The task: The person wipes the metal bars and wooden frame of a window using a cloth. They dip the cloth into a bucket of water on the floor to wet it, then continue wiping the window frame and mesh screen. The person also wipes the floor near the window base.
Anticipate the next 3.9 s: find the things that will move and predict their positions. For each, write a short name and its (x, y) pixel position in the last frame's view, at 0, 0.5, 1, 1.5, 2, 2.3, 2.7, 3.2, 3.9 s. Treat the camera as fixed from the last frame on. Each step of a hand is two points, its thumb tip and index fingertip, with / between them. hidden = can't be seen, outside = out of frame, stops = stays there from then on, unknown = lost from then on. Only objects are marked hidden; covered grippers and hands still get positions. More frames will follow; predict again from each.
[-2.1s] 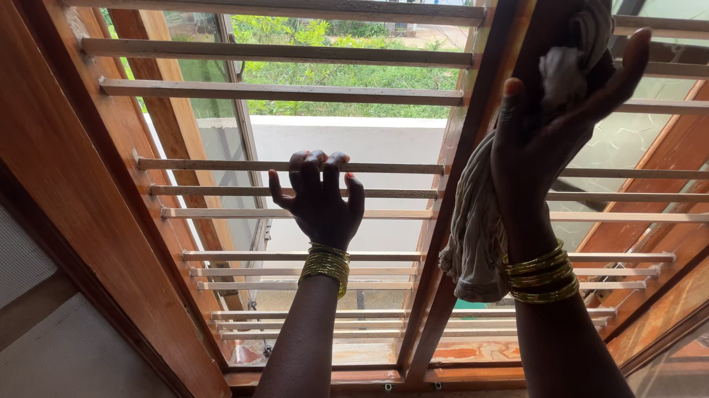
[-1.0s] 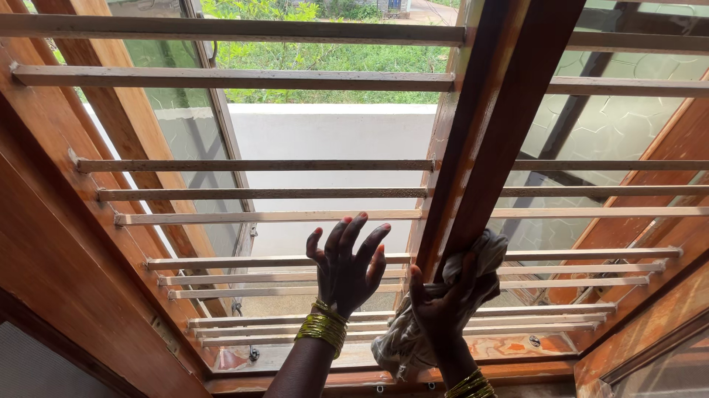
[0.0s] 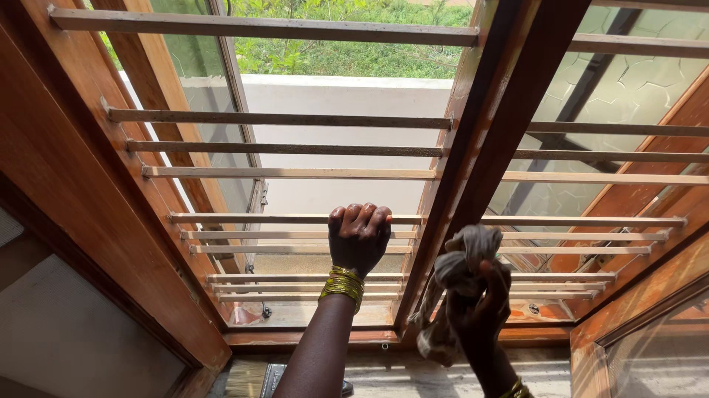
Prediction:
grey-beige cleaning cloth: (460, 285) (428, 260) (418, 269) (360, 254) (201, 220) (217, 241) (372, 276) (470, 217) (269, 188)
left hand: (387, 215)/(383, 214) (374, 235)/(372, 208) (365, 241)/(359, 209) (242, 262)/(202, 234) (230, 321)/(204, 291) (262, 309)/(239, 277) (312, 277)/(292, 244) (342, 181)/(306, 134) (215, 257)/(165, 216)
right hand: (457, 275)/(483, 258) (421, 255)/(423, 236) (429, 240)/(420, 210) (337, 237)/(329, 212) (194, 264)/(166, 228) (236, 279)/(209, 257) (376, 271)/(357, 252) (486, 175)/(496, 131) (247, 170)/(188, 114)

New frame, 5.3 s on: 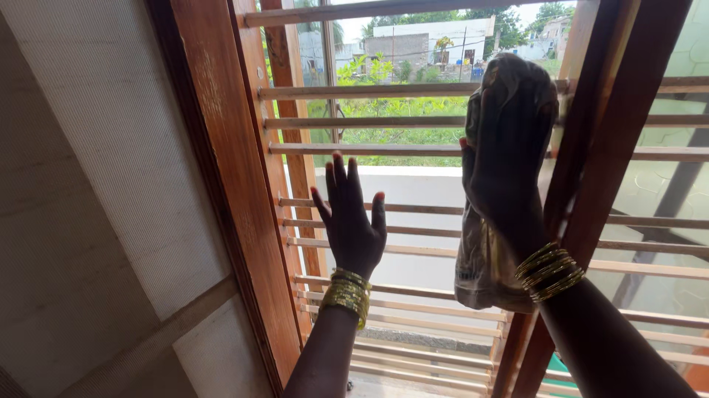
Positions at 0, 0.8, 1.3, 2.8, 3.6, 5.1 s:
grey-beige cleaning cloth: (493, 182) (339, 154) (407, 220) (434, 364) (451, 392) (461, 383)
left hand: (379, 192)/(346, 160) (341, 228)/(297, 206) (335, 234)/(300, 210) (410, 332)/(406, 314) (425, 347)/(436, 351) (444, 397)/(439, 370)
right hand: (463, 137)/(486, 93) (300, 137)/(257, 114) (370, 194)/(343, 180) (459, 352)/(442, 312) (457, 365)/(448, 333) (473, 367)/(471, 346)

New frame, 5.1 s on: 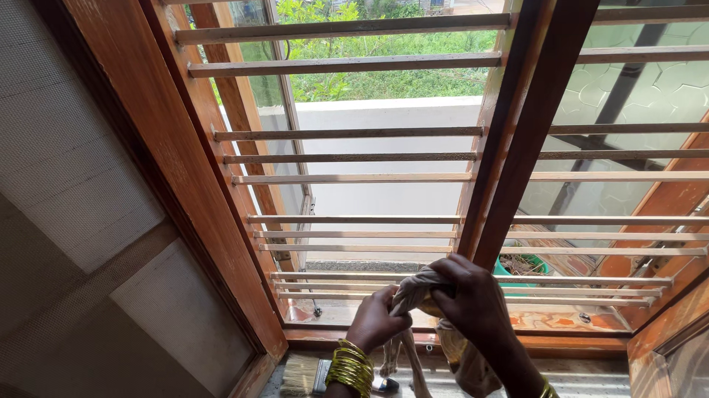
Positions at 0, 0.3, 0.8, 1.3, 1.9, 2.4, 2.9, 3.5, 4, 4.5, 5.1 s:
grey-beige cleaning cloth: (427, 304) (434, 290) (414, 311) (421, 310) (413, 304) (436, 269) (385, 292) (418, 242) (284, 245) (329, 281) (319, 286)
left hand: (412, 319)/(407, 296) (405, 291)/(404, 273) (394, 291)/(383, 268) (412, 310)/(406, 270) (423, 332)/(411, 295) (386, 298)/(383, 282) (368, 273)/(372, 254) (326, 281)/(312, 257) (257, 307)/(260, 292) (280, 217)/(275, 207) (277, 204)/(276, 218)
right hand: (437, 288)/(435, 270) (460, 308)/(452, 274) (426, 319)/(414, 294) (422, 283)/(409, 267) (411, 257)/(396, 242) (502, 246)/(496, 229) (387, 326)/(402, 281) (423, 259)/(433, 238) (281, 264)/(259, 238) (322, 307)/(295, 302) (312, 316)/(282, 312)

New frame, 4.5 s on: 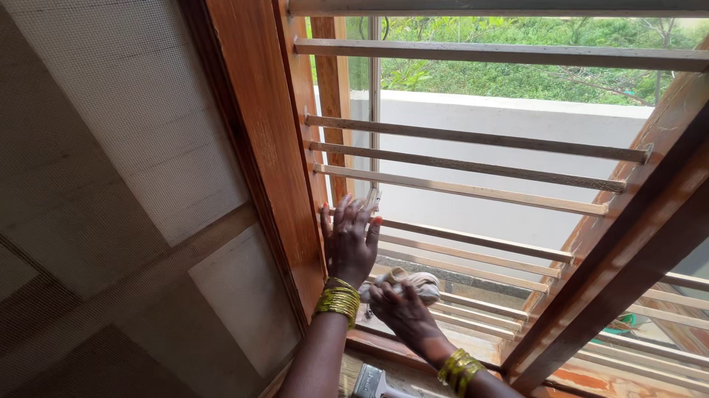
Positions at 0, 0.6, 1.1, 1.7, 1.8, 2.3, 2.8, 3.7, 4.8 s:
grey-beige cleaning cloth: (405, 286) (395, 290) (390, 283) (498, 332) (494, 335) (499, 323) (466, 330) (387, 315) (467, 346)
left hand: (379, 216)/(373, 204) (376, 201)/(370, 214) (380, 205)/(375, 220) (378, 204)/(376, 210) (377, 203)/(375, 211) (376, 201)/(373, 206) (377, 205)/(376, 215) stops
right hand: (394, 312)/(368, 301) (383, 319)/(355, 309) (374, 316)/(356, 296) (505, 366)/(472, 350) (500, 370)/(468, 356) (490, 349)/(473, 334) (473, 347)/(459, 336) (368, 321)/(361, 310) (448, 347)/(438, 321)

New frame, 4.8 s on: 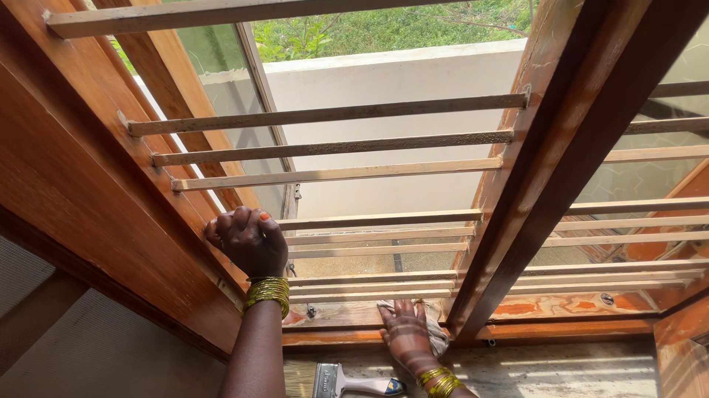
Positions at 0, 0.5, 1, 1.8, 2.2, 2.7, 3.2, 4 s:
grey-beige cleaning cloth: (415, 323) (420, 310) (435, 321) (491, 288) (467, 345) (475, 331) (597, 167) (492, 305)
left hand: (260, 213)/(268, 223) (264, 211)/(270, 221) (268, 211)/(273, 219) (268, 206)/(270, 215) (426, 310)/(429, 280) (442, 292)/(437, 259) (460, 240)/(455, 201) (486, 276)/(444, 204)
right hand: (397, 329)/(383, 305) (447, 330)/(414, 310) (438, 324)/(411, 293) (491, 298)/(498, 278) (472, 363)/(439, 340) (483, 349)/(479, 323) (585, 182)/(626, 142) (489, 327)/(493, 314)

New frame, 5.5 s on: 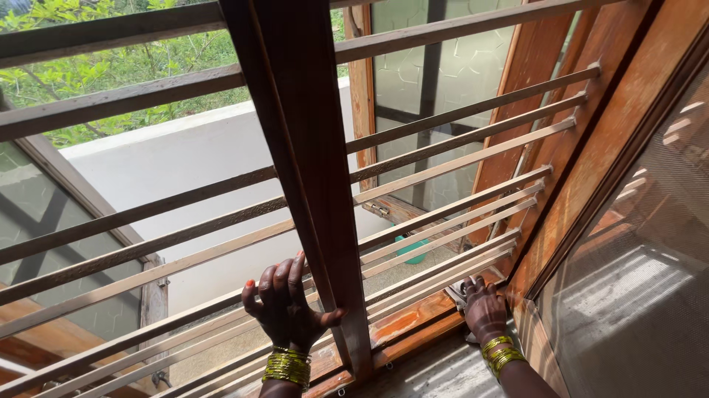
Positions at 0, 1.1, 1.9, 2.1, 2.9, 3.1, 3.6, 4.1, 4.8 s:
grey-beige cleaning cloth: (468, 298) (485, 259) (490, 251) (499, 231) (386, 297) (411, 299) (378, 236) (426, 222) (506, 183)
left hand: (348, 307)/(299, 255) (335, 288)/(289, 253) (333, 292)/(289, 250) (335, 295)/(291, 250) (340, 294)/(293, 247) (341, 295)/(293, 247) (342, 293)/(291, 245) (338, 296)/(290, 247) (336, 292)/(290, 246)
right hand: (474, 304)/(470, 282) (480, 272)/(479, 260) (493, 244)/(502, 226) (483, 228)/(505, 218) (369, 314)/(366, 295) (398, 308)/(403, 288) (358, 262)/(368, 234) (397, 227)/(440, 202) (487, 188)/(506, 171)

